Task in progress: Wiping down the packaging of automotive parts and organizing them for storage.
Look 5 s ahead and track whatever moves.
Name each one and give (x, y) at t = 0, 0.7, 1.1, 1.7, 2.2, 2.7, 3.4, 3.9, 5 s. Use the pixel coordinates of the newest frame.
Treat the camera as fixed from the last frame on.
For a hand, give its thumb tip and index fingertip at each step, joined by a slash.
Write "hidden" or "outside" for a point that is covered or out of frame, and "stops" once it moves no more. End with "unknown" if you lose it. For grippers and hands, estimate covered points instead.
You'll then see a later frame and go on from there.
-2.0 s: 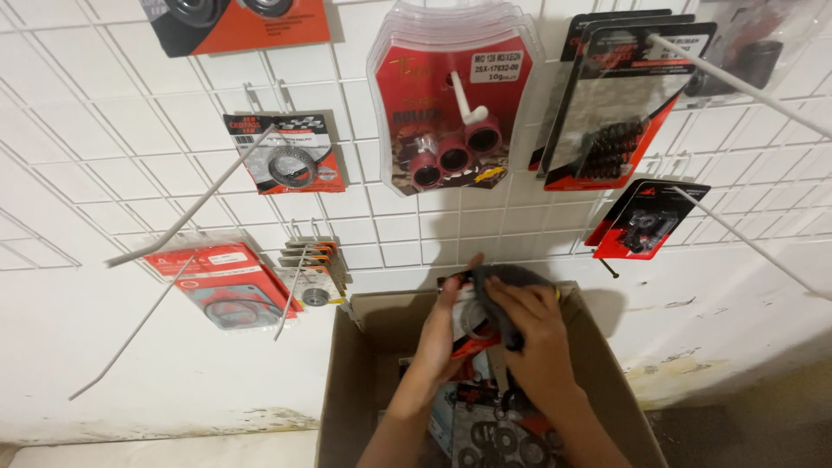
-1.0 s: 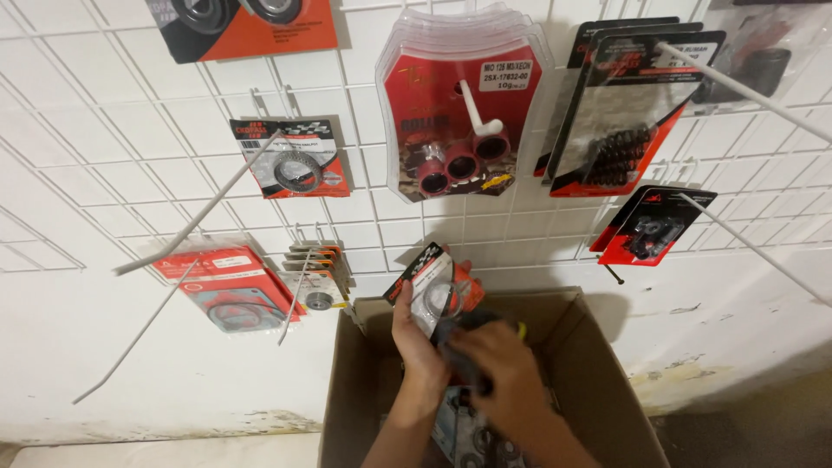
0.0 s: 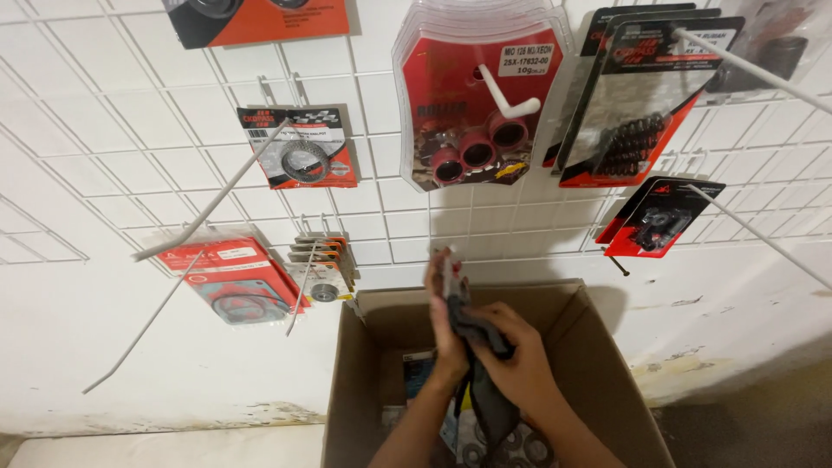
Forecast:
carded metal bearing ring pack: (451, 282) (456, 289) (464, 286) (459, 292) (487, 299) (489, 286) (490, 287) (468, 283) (449, 290)
gray and yellow cloth: (485, 354) (488, 327) (502, 347) (520, 341) (510, 321) (486, 323) (490, 331) (477, 337) (518, 310)
left hand: (435, 299)/(442, 254) (417, 281)/(457, 242) (429, 294)/(465, 243) (421, 276)/(473, 254) (455, 285)/(504, 273) (446, 281)/(502, 285) (459, 279)/(508, 266) (444, 277)/(481, 262) (400, 265)/(457, 234)
right hand: (478, 349)/(466, 317) (497, 347)/(479, 296) (496, 336)/(487, 302) (534, 315)/(529, 288) (505, 345)/(490, 300) (495, 351)/(473, 310) (490, 355)/(477, 309) (482, 365)/(463, 317) (514, 339)/(493, 303)

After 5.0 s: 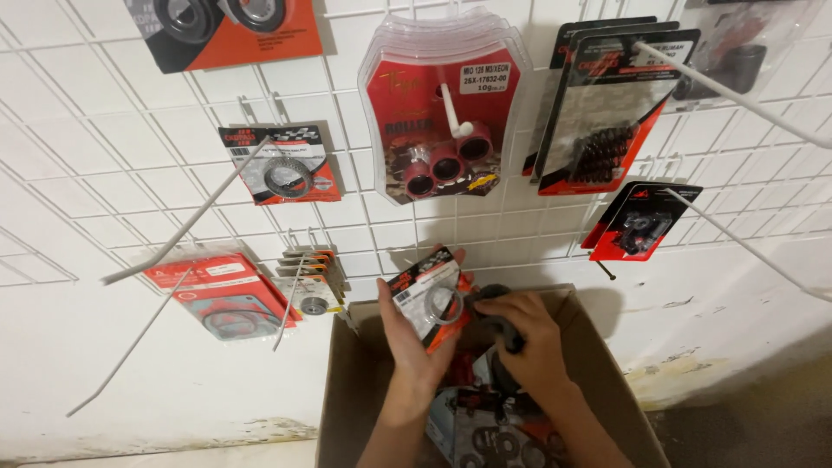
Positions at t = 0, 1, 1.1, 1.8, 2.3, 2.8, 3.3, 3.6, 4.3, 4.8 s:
carded metal bearing ring pack: (432, 300) (481, 294) (477, 301) (480, 296) (481, 329) (474, 328) (471, 333) (470, 314) (456, 297) (494, 311)
gray and yellow cloth: (501, 319) (489, 347) (489, 335) (495, 329) (511, 319) (489, 328) (485, 320) (487, 331) (477, 350) (549, 346)
left hand: (383, 278)/(437, 246) (463, 295)/(496, 296) (450, 296)/(462, 286) (454, 296)/(500, 278) (449, 302)/(458, 293) (450, 297)/(486, 288) (443, 295)/(467, 287) (443, 291)/(478, 280) (438, 299)/(468, 271) (470, 316)/(458, 263)
right hand: (498, 347)/(475, 312) (490, 348)/(474, 310) (490, 344)/(475, 306) (491, 355)/(474, 313) (512, 335)/(496, 294) (491, 351)/(474, 307) (489, 352)/(468, 311) (488, 346)/(473, 307) (463, 357)/(464, 308) (539, 324)/(548, 307)

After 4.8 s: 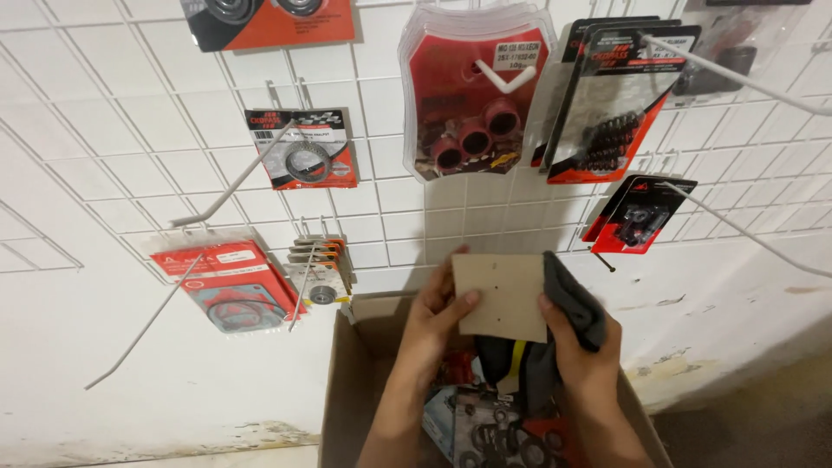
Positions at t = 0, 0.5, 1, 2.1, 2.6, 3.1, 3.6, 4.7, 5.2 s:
carded metal bearing ring pack: (501, 298) (480, 299) (497, 287) (478, 309) (479, 278) (500, 276) (495, 299) (490, 283) (473, 320)
gray and yellow cloth: (553, 331) (512, 323) (488, 341) (504, 317) (498, 321) (493, 325) (533, 310) (495, 333) (510, 324)
left hand: (478, 301)/(466, 252) (476, 300)/(490, 262) (456, 293)/(490, 295) (468, 279)/(502, 256) (447, 276)/(478, 246) (458, 284)/(495, 266) (476, 284)/(511, 258) (458, 288)/(479, 283) (480, 290)/(495, 292)
right hand: (544, 311)/(552, 295) (511, 340)/(518, 302) (493, 357)/(487, 313) (498, 310)/(503, 280) (490, 333)/(490, 298) (496, 337)/(494, 297) (526, 304)/(530, 272) (505, 349)/(485, 308) (508, 333)/(504, 297)

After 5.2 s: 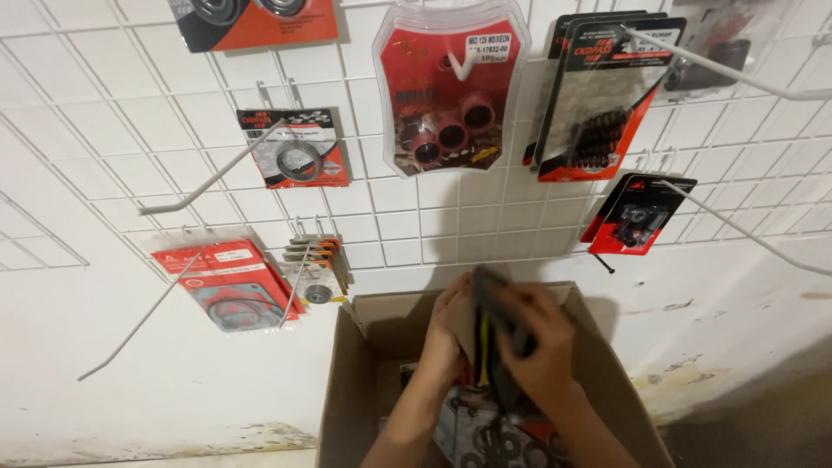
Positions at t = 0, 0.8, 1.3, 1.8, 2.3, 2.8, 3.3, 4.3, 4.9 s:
carded metal bearing ring pack: (464, 319) (468, 318) (486, 290) (458, 295) (449, 308) (464, 294) (460, 318) (481, 295) (453, 311)
gray and yellow cloth: (501, 322) (509, 316) (483, 341) (467, 343) (499, 320) (471, 340) (488, 329) (473, 343) (508, 316)
left hand: (471, 288)/(487, 291) (468, 282)/(478, 281) (473, 284)/(485, 281) (462, 278)/(477, 272) (463, 275)/(479, 267) (470, 281)/(488, 271) (476, 287)/(494, 274) (482, 288)/(499, 263) (469, 273)/(489, 264)
right hand: (499, 332)/(494, 295) (504, 328)/(498, 287) (485, 352)/(469, 314) (477, 358)/(457, 315) (501, 340)/(486, 291) (470, 364)/(457, 314) (495, 344)/(481, 298) (479, 361)/(462, 316) (505, 331)/(496, 290)

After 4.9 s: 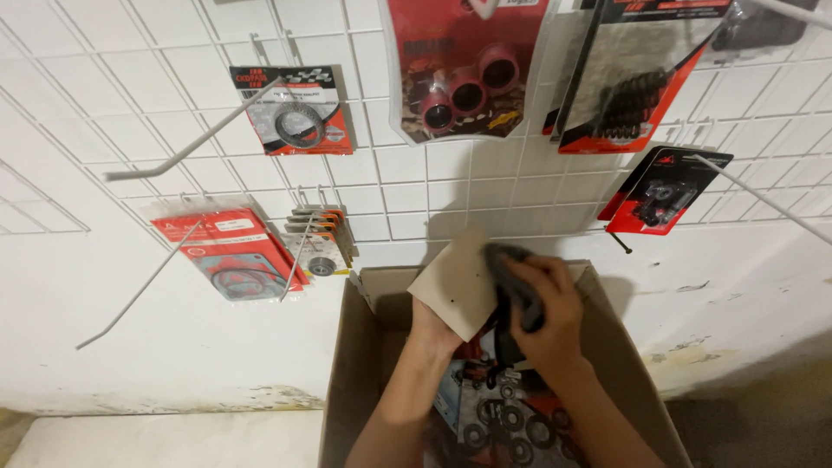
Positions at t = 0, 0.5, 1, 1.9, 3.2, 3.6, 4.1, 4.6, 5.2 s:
carded metal bearing ring pack: (458, 287) (473, 291) (486, 280) (493, 271) (486, 274) (467, 246) (482, 271) (351, 290) (142, 228)
gray and yellow cloth: (515, 294) (501, 313) (511, 306) (525, 290) (532, 292) (524, 366) (477, 408) stops
left hand: (476, 249)/(498, 239) (471, 264)/(500, 257) (490, 268)/(503, 254) (484, 238)/(495, 233) (458, 217)/(495, 228) (443, 223)/(451, 227) (458, 256)/(466, 253) (329, 283)/(320, 254) (57, 189)/(60, 183)
right hand: (512, 310)/(504, 267) (499, 320)/(490, 286) (481, 324)/(512, 268) (504, 292)/(514, 263) (532, 276)/(512, 256) (492, 335)/(482, 310) (541, 264)/(523, 253) (384, 282)/(384, 236) (167, 192)/(157, 126)

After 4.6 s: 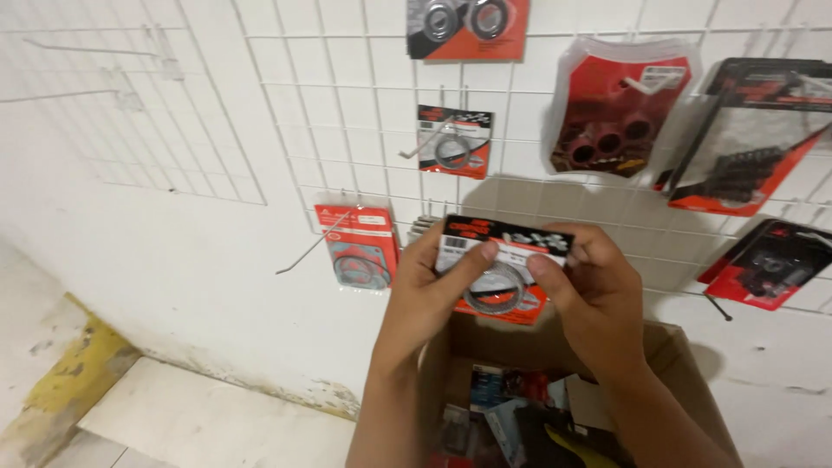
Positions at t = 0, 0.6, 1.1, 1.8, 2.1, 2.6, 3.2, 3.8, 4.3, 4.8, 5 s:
carded metal bearing ring pack: (501, 270) (403, 187) (410, 183) (449, 142) (450, 136) (453, 146) stops
gray and yellow cloth: (562, 439) (562, 439) (562, 439) (562, 439) (562, 439) (562, 439) (587, 404) (623, 393) (641, 279) (657, 261) (621, 275)
carded black oil seal pack: hidden hidden hidden hidden hidden hidden hidden (530, 391) (594, 323) (598, 325) (596, 338)
left hand: (494, 257)/(491, 235) (377, 150)/(373, 148) (382, 142)/(377, 141) (429, 117)/(421, 115) (431, 129)/(404, 113) (520, 305)/(528, 288) (547, 418)/(536, 408) (553, 380)/(547, 368) (563, 264)/(600, 280) (561, 273)/(591, 271) (569, 282)/(595, 288)
right hand: (529, 269)/(536, 235) (427, 165)/(433, 125) (432, 157)/(439, 126) (469, 131)/(474, 126) (473, 147)/(481, 138) (535, 387)/(551, 380) (604, 420)/(592, 375) (614, 392)/(587, 364) (623, 309)/(614, 277) (646, 315)/(634, 282) (598, 330)/(599, 290)

